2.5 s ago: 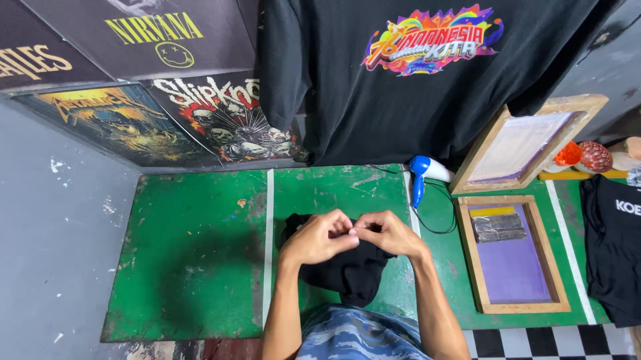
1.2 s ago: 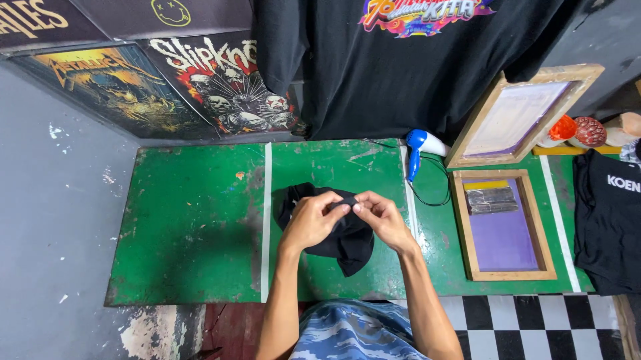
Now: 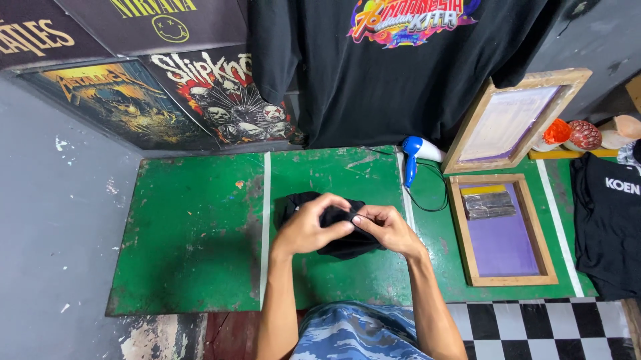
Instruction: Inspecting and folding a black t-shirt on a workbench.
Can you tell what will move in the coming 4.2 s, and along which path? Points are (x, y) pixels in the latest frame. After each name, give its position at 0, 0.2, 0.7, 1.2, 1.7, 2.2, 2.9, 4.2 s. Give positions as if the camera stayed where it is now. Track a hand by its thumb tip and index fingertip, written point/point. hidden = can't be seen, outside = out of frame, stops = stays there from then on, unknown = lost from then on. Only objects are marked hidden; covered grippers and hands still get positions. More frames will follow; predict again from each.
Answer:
black t-shirt with white print: (335, 230) (339, 229) (333, 226) (334, 224) (334, 219) (327, 224) (332, 226) (332, 214)
left hand: (348, 227)/(349, 207) (341, 210)/(336, 213) (338, 202)/(330, 206) (348, 213)/(349, 192) (330, 202)/(324, 204) (358, 216)/(357, 197) (337, 213)/(339, 196) (332, 202)/(325, 207)
right hand: (354, 219)/(356, 229) (357, 217)/(360, 225) (349, 208)/(352, 216) (352, 205)/(354, 211) (366, 207)/(370, 213) (354, 209)/(357, 212) (362, 213)/(363, 216) (366, 212)/(369, 216)

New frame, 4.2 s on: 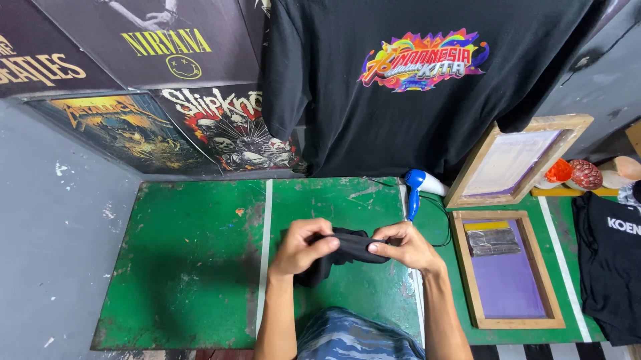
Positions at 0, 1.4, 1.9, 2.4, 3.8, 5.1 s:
black t-shirt with white print: (335, 252) (334, 256) (338, 263) (340, 284) (334, 279) (338, 272)
left hand: (336, 240)/(328, 246) (369, 262)/(352, 269) (364, 282)/(366, 272) (337, 271)/(332, 281) (319, 260)/(306, 269) (335, 235)/(320, 246)
right hand: (370, 250)/(372, 254) (371, 255)/(374, 262) (366, 273)/(368, 278) (379, 281)/(385, 287) (369, 272)/(371, 278) (366, 251)/(372, 258)

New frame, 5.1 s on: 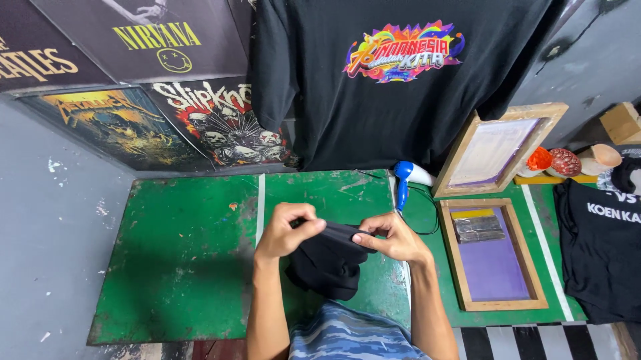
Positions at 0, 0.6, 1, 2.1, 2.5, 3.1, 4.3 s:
black t-shirt with white print: (329, 258) (331, 256) (333, 258) (341, 238) (341, 220) (356, 248) (324, 231)
left hand: (325, 222)/(310, 233) (336, 230)/(323, 235) (326, 231)/(325, 222) (350, 263)/(343, 265) (293, 195)/(284, 169) (322, 255)/(327, 251) (371, 237)/(373, 223)
right hand: (355, 238)/(361, 245) (355, 237)/(359, 242) (356, 237)/(360, 243) (379, 205)/(371, 213) (433, 205)/(422, 200) (438, 212)/(436, 197) (373, 232)/(391, 212)

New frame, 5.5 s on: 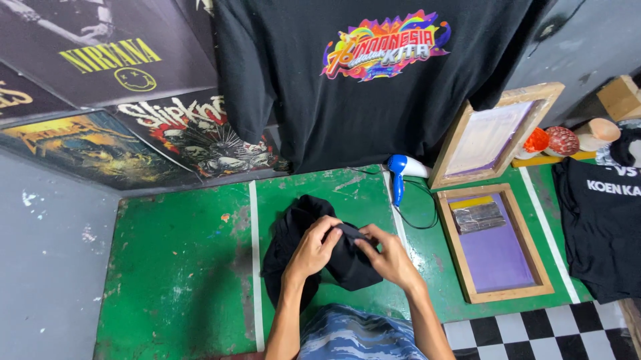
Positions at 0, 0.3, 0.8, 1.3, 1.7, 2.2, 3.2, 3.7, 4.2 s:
black t-shirt with white print: (320, 248) (320, 250) (351, 236) (344, 227) (325, 228) stops
left hand: (339, 229)/(345, 225) (345, 235)/(344, 219) (280, 216)/(289, 193) (261, 231)/(269, 216) (359, 237)/(363, 225) (366, 245)/(367, 242) (347, 246)/(353, 240) (343, 247)/(347, 241) (340, 240)/(342, 233)
right hand: (356, 245)/(356, 236) (366, 229)/(360, 227) (458, 217)/(454, 215) (449, 206)/(447, 205) (369, 231)/(366, 227) (373, 241)/(366, 241) (358, 248)/(352, 243) (351, 255)/(351, 234) (351, 240)/(350, 235)

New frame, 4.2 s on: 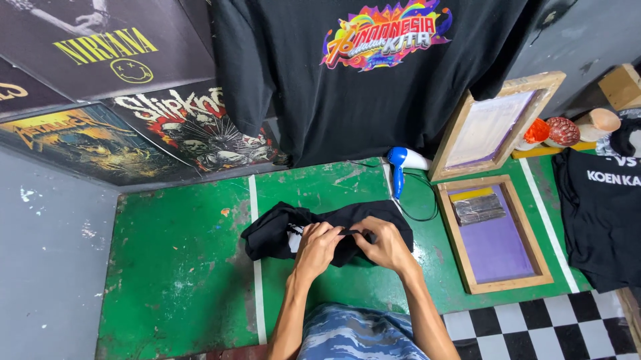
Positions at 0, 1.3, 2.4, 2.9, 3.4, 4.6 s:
black t-shirt with white print: (329, 228) (330, 234) (337, 240) (337, 243) (341, 249) (326, 248)
left hand: (341, 237)/(344, 229) (337, 246)/(339, 242) (344, 272)/(342, 273) (343, 275)/(342, 273) (357, 270)/(355, 255) (312, 282)/(312, 276)
right hand: (353, 236)/(351, 232) (343, 249)/(339, 239) (357, 276)/(347, 258) (366, 276)/(366, 267) (360, 285)/(369, 289) (364, 274)/(361, 270)

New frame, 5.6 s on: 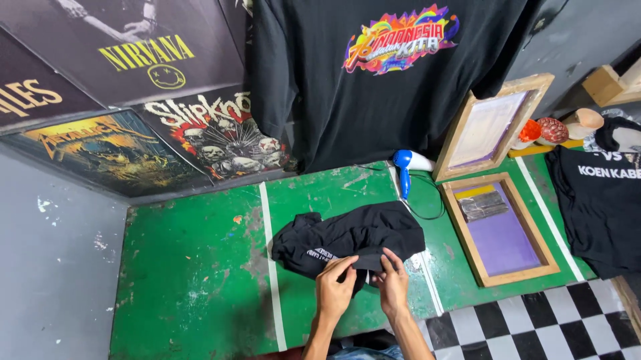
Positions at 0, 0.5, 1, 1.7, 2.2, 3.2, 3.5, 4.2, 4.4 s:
black t-shirt with white print: (349, 242) (350, 236) (348, 238) (350, 235) (351, 243) (358, 238) (358, 240) (364, 249) (363, 252)
left hand: (351, 266)/(357, 257) (335, 240)/(334, 237) (342, 260)/(345, 257) (352, 249)/(345, 239) (340, 263)/(334, 260) (338, 253)/(344, 242) (343, 256)/(347, 247) (357, 290)/(347, 270) (360, 299)/(353, 285)
right hand: (382, 257)/(383, 249) (380, 257)/(374, 252) (383, 212)/(361, 210) (349, 238)/(351, 241) (374, 265)/(369, 258) (416, 252)/(411, 250) (407, 254)/(396, 255) (376, 277)/(364, 279) (362, 297)/(360, 302)

